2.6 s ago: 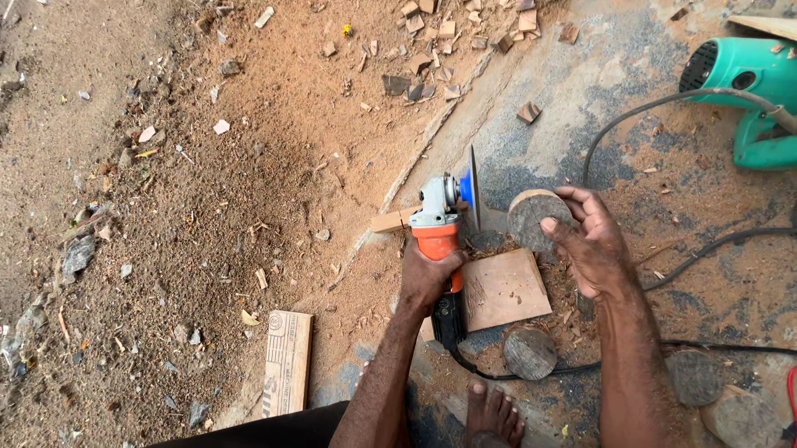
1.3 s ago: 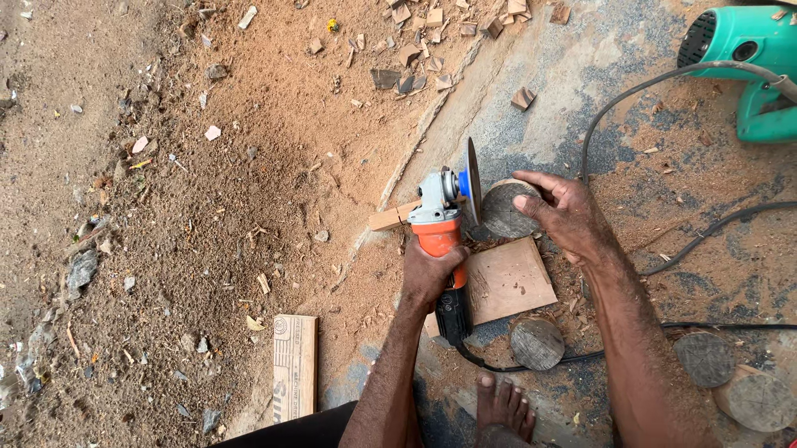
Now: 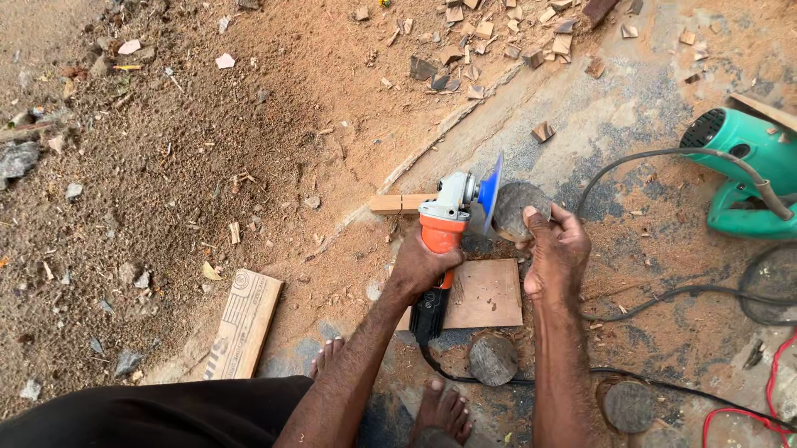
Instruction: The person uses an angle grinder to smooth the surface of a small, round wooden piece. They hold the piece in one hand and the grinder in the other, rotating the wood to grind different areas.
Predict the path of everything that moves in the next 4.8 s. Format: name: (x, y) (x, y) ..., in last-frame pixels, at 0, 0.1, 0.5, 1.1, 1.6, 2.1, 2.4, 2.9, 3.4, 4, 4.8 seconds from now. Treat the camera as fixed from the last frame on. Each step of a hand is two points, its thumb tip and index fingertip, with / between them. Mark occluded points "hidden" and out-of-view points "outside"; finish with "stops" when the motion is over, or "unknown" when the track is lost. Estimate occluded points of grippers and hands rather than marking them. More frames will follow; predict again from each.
round wooden disc: (521, 212) (522, 209) (522, 217) (519, 226) (521, 224) (515, 232) (517, 222) (517, 220) (516, 233) (516, 220) (516, 235)
right hand: (529, 214)/(545, 205) (529, 214)/(547, 207) (528, 226)/(550, 224) (522, 236)/(544, 236) (527, 231)/(553, 230) (511, 244)/(542, 224) (511, 233)/(547, 218) (511, 231)/(546, 219) (513, 246)/(543, 243) (512, 236)/(539, 238) (512, 249)/(539, 252)

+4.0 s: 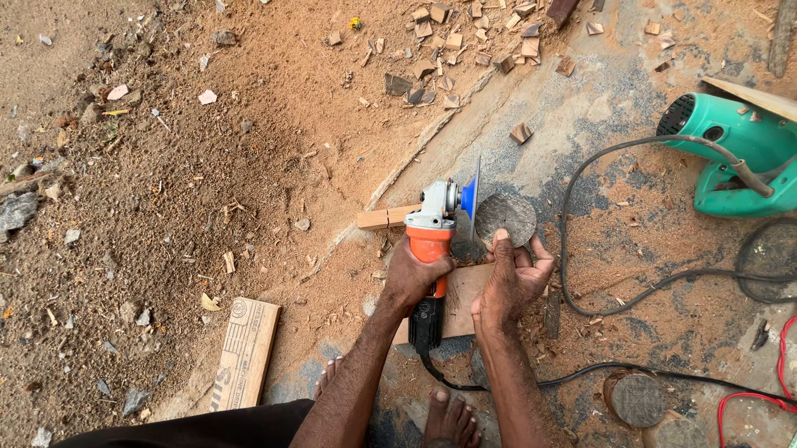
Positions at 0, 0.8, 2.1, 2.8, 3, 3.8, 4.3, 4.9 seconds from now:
round wooden disc: (506, 220) (506, 235) (503, 247) (493, 235) (492, 238) (495, 237) (500, 218) (502, 234)
right hand: (502, 237)/(531, 236) (503, 250)/(531, 250) (499, 264)/(539, 245) (492, 252)/(518, 219) (492, 255)/(518, 222) (498, 255)/(525, 221) (498, 236)/(529, 216) (502, 253)/(531, 229)

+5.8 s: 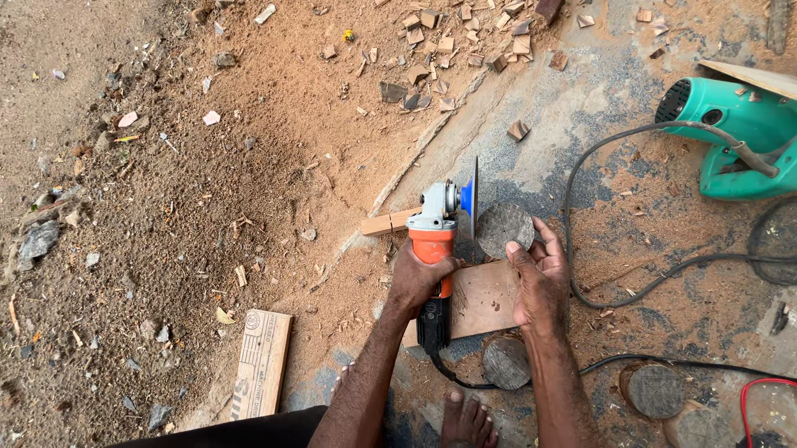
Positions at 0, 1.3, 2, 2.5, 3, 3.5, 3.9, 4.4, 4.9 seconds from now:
round wooden disc: (504, 231) (504, 231) (505, 224) (505, 233) (510, 227) (513, 227) (511, 216) (512, 228) (514, 240)
right hand: (510, 249)/(531, 219) (507, 245)/(527, 215) (504, 241)/(530, 213) (502, 248)/(531, 218) (506, 241)/(539, 224) (513, 242)/(543, 219) (513, 235)/(542, 219) (517, 244)/(541, 220) (530, 248)/(543, 223)

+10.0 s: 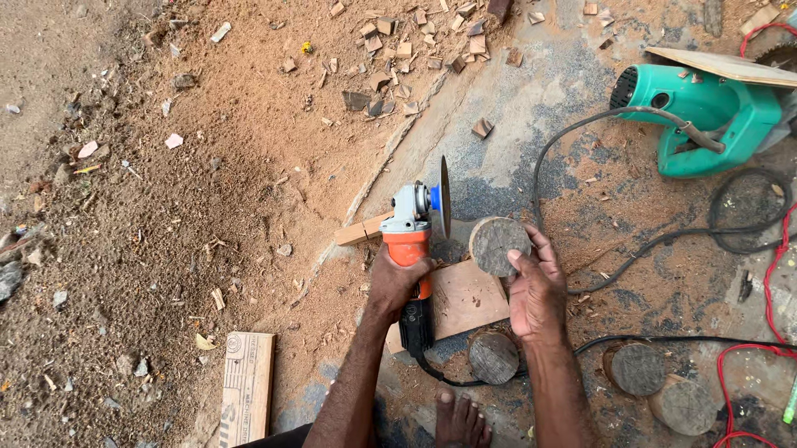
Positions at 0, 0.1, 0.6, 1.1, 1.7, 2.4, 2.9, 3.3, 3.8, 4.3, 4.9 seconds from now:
round wooden disc: (501, 245) (501, 240) (474, 226) (472, 226) (472, 225) (471, 236) (484, 241) (473, 226) (482, 216) (484, 214) (588, 368)
left hand: (431, 265)/(413, 244) (430, 266)/(414, 246) (428, 269)/(412, 253) (426, 271)/(413, 256) (426, 271)/(411, 255) (427, 271)/(412, 255) (427, 270)/(413, 254) (427, 268)/(411, 250) (438, 257)/(420, 233) (441, 257)/(420, 230) (430, 267)/(416, 247)
right hand: (510, 254)/(522, 222) (513, 245)/(523, 220) (477, 242)/(498, 211) (470, 243)/(495, 217) (470, 246)/(504, 223) (469, 256)/(499, 219) (487, 256)/(505, 223) (474, 242)/(500, 215) (482, 233)/(513, 209) (487, 232)/(514, 217) (607, 380)/(623, 360)

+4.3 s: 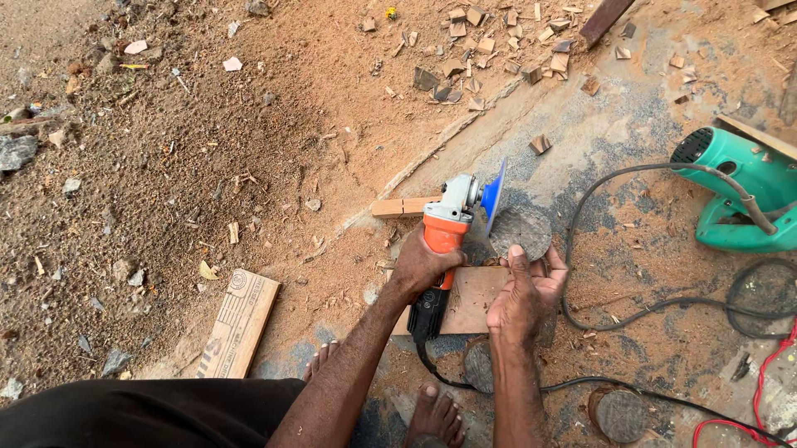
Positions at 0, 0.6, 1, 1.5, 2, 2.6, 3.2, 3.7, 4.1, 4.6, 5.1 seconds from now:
orange angle grinder: (443, 235) (432, 250) (430, 247) (436, 249) (431, 252) (426, 252) (424, 251) (430, 247) stops
round wooden disc: (519, 233) (568, 408) (558, 439) (578, 441) hidden hidden hidden hidden hidden hidden hidden
round wooden disc: (479, 366) (479, 366) (479, 366) (519, 386) (539, 292) (536, 304) (534, 284) (509, 247) stops
left hand: (463, 262)/(447, 230) (450, 268)/(440, 246) (452, 272)/(440, 253) (456, 271)/(444, 249) (451, 274)/(436, 249) (445, 273)/(433, 251) (444, 274)/(431, 249) (450, 271)/(437, 246) stops
right hand: (517, 251)/(545, 244) (585, 425)/(604, 411) (539, 433)/(580, 427) (532, 395)/(532, 370) (536, 310)/(555, 283) (533, 347)/(545, 309) (528, 300)/(552, 269) (512, 263)/(535, 236) (513, 261)/(537, 235) (516, 261)/(537, 232) (520, 256)/(538, 227)

